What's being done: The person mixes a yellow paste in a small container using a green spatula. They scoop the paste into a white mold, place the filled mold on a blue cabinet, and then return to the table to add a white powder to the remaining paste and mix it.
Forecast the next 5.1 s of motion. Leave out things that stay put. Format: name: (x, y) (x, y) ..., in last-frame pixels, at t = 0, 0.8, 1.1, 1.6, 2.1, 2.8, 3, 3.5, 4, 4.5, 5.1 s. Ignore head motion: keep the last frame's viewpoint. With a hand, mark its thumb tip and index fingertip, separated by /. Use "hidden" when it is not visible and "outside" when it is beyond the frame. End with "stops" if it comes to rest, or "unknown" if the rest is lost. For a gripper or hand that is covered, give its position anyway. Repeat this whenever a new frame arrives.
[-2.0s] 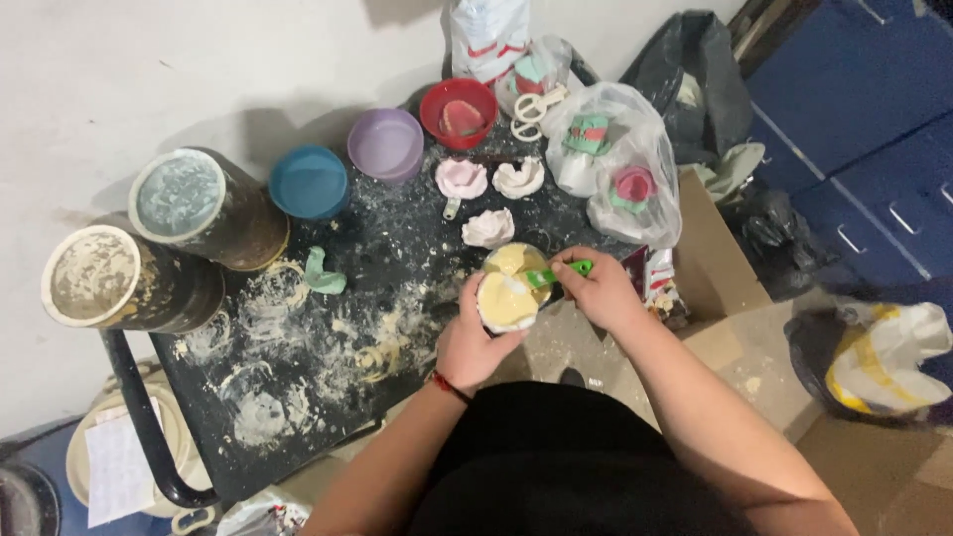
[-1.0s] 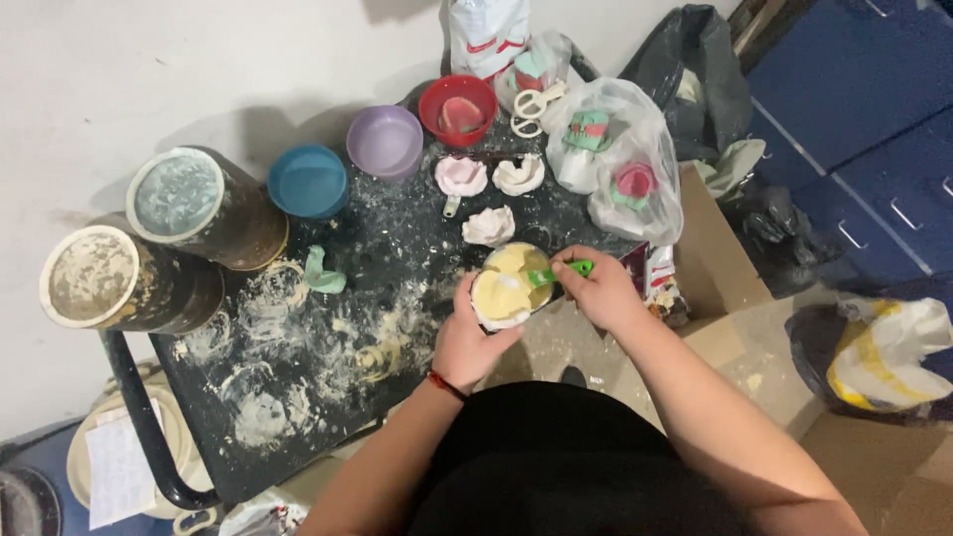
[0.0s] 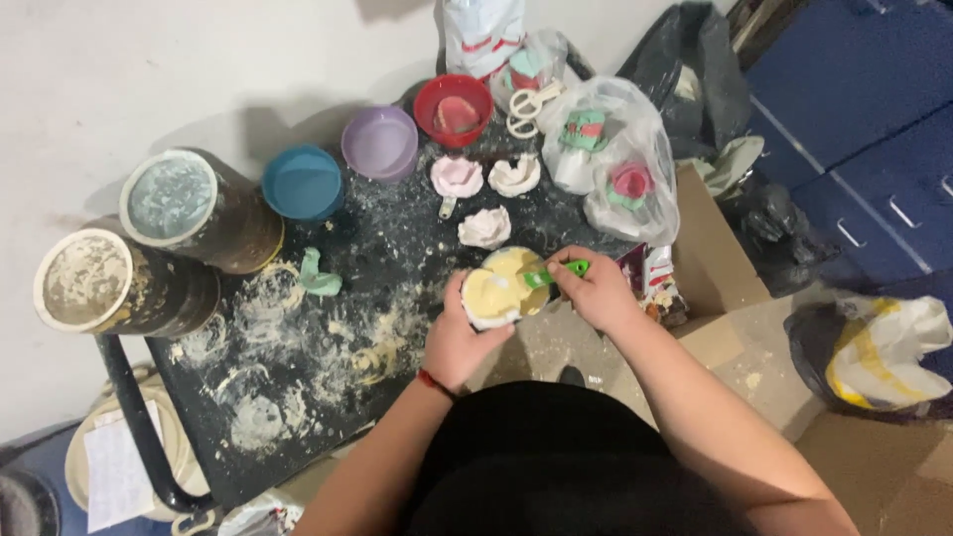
white dental mold filled with yellow paste: (491, 298) (496, 300) (498, 301) (497, 290) (492, 277) (470, 290) (464, 285) (459, 293) (489, 289) (491, 292) (470, 299)
green spatula: (549, 274) (551, 276) (551, 276) (555, 275) (569, 252) (557, 284) (558, 292) (564, 274) (541, 308) (552, 307) (545, 296)
left hand: (518, 323)/(465, 269) (523, 327)/(472, 276) (524, 330)/(474, 274) (520, 327)/(476, 254) (495, 326)/(491, 240) (499, 314)/(453, 272) (490, 302)/(447, 271) (488, 321)/(430, 263) (518, 322)/(461, 260) (518, 334)/(465, 263) (496, 326)/(451, 280)
right hand: (553, 269)/(549, 273) (556, 268)/(551, 273) (556, 270)/(551, 274) (558, 285)/(559, 273) (578, 248)/(568, 236) (557, 293)/(548, 281) (569, 289)/(562, 281) (604, 263)/(588, 262) (556, 329)/(549, 313) (572, 321)/(564, 308) (551, 304)/(541, 292)

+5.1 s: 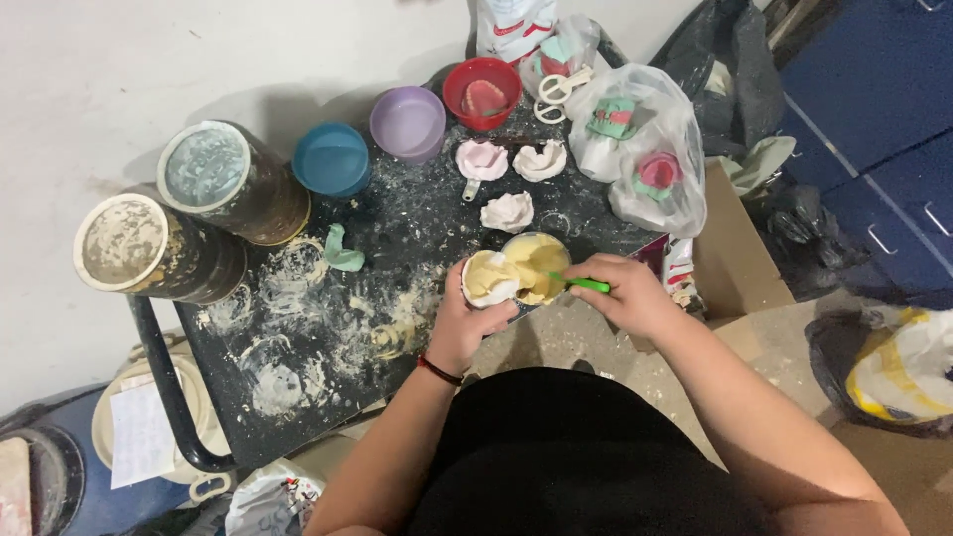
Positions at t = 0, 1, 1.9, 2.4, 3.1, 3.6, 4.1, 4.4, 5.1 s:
white dental mold filled with yellow paste: (490, 278) (506, 269) (512, 268) (477, 265) (476, 276) (510, 275) stops
green spatula: (566, 278) (587, 259) (576, 287) (577, 269) (573, 287) (570, 298) (564, 306) (579, 305) (571, 293)
left hand: (515, 305)/(472, 259) (533, 299)/(480, 238) (539, 305)/(484, 241) (509, 290)/(446, 237) (506, 295)/(455, 256) (535, 308)/(482, 248) (544, 310)/(484, 246) (541, 313)/(478, 245) (543, 303)/(482, 237)
right hand: (571, 287)/(562, 275) (624, 269)/(618, 253) (593, 310)/(584, 292) (589, 275)/(585, 263) (603, 281)/(589, 280) (581, 326)/(576, 304) (584, 330)/(570, 311) (600, 333)/(590, 312) (589, 314)/(581, 295)

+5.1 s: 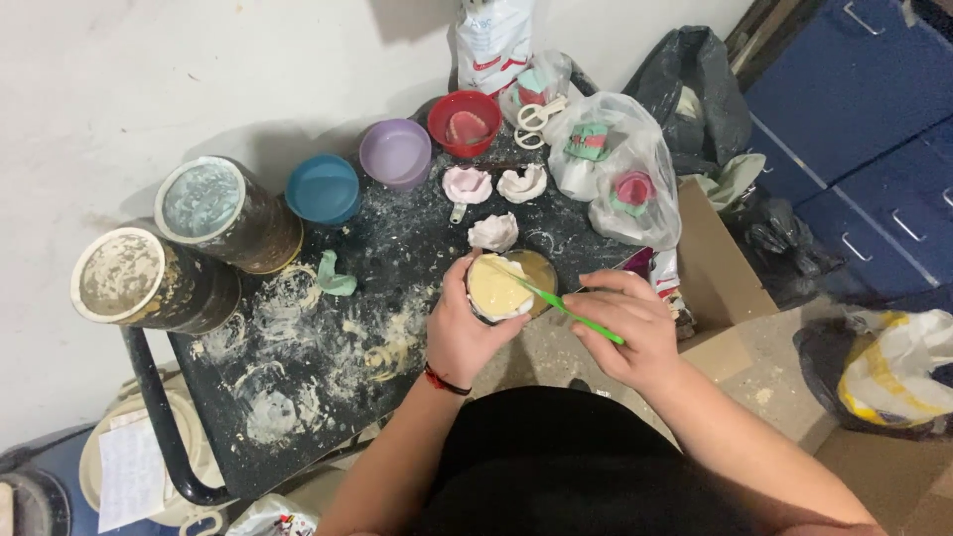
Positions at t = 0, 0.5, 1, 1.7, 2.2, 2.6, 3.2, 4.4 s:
white dental mold filled with yellow paste: (499, 287) (492, 281) (488, 276) (479, 282) (491, 282) (736, 300) outside outside
green spatula: (555, 302) (584, 294) (575, 299) (591, 271) (556, 281) hidden hidden hidden
left hand: (531, 315)/(470, 255) (518, 312)/(456, 256) (517, 307)/(453, 256) (511, 307)/(449, 253) (501, 316)/(454, 251) (687, 333)/(665, 248) outside outside
right hand: (574, 321)/(565, 304) (611, 317)/(599, 300) (595, 322)/(584, 309) (614, 287)/(604, 273) (594, 278)/(623, 258) (793, 412)/(800, 402) outside outside

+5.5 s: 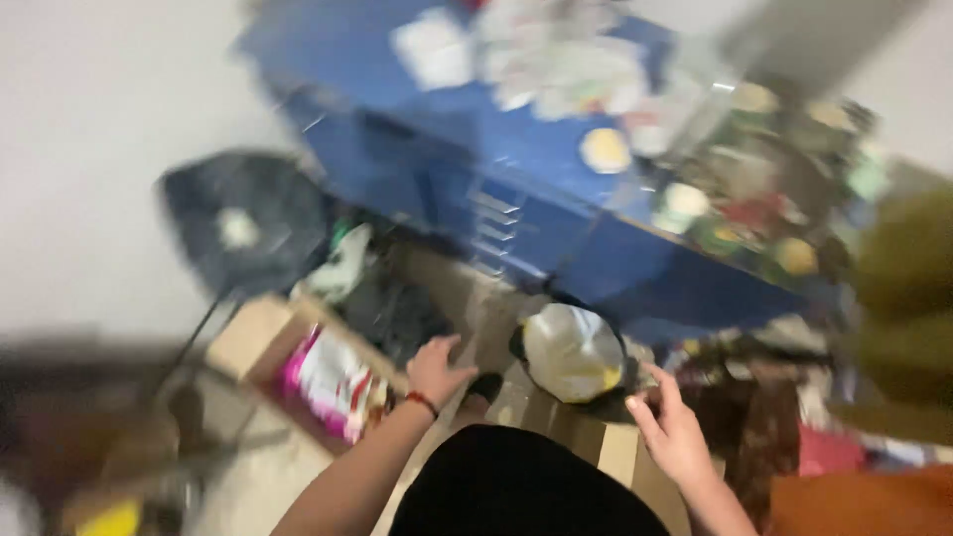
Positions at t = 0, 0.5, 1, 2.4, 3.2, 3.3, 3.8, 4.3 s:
left hand: (476, 370)/(460, 339) outside outside outside outside outside outside outside
right hand: (632, 401)/(644, 367) outside/(391, 499) outside outside outside outside outside outside

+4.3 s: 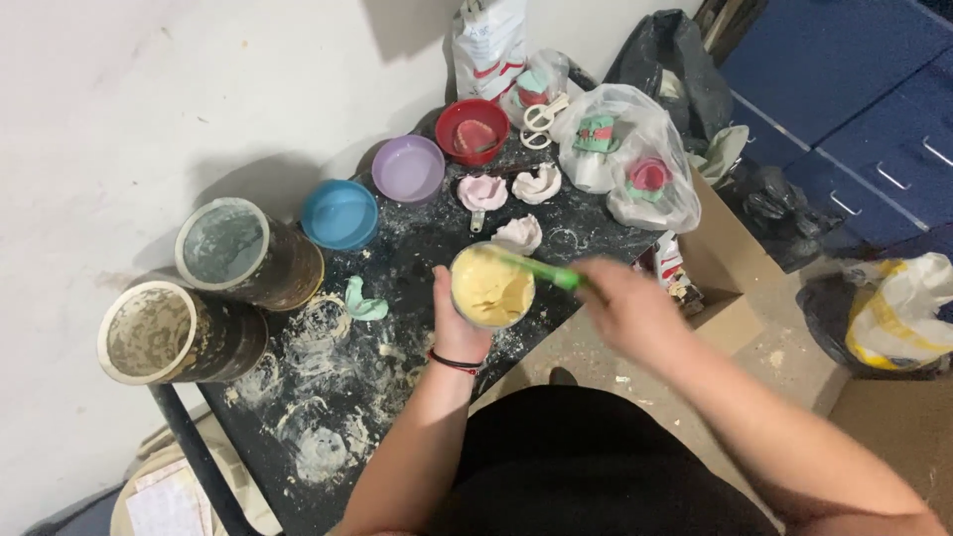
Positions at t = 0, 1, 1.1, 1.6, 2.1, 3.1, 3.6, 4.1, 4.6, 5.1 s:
green spatula: (542, 270) (548, 259) (542, 257) (545, 271) (562, 285) (579, 306) (594, 303) (580, 268) (566, 250) (563, 262)
clear mixing cup of yellow paste: (491, 286) (548, 298) (552, 294) (535, 277) (533, 282) (547, 297) stops
pink dental impression tray with handle: (482, 192) (482, 192) (482, 192) (482, 192) (482, 192) (482, 192) (485, 192) (493, 246) (521, 262) (512, 278)
left hand: (434, 265)/(484, 248) (527, 298)/(528, 252) (519, 268)/(535, 252) (500, 258)/(508, 239) (509, 262)/(510, 245) (505, 283)/(515, 258) (482, 218)/(469, 215) (491, 265)/(484, 252) (521, 289)/(520, 274) (499, 304)/(498, 291)
right hand: (581, 294)/(569, 275) (571, 251)/(568, 253) (576, 247)/(560, 243) (587, 272)/(569, 269) (600, 295)/(588, 288) (606, 318)/(605, 331) (612, 312)/(613, 328) (600, 280)/(593, 285) (600, 258)/(593, 242) (595, 275)/(589, 256)

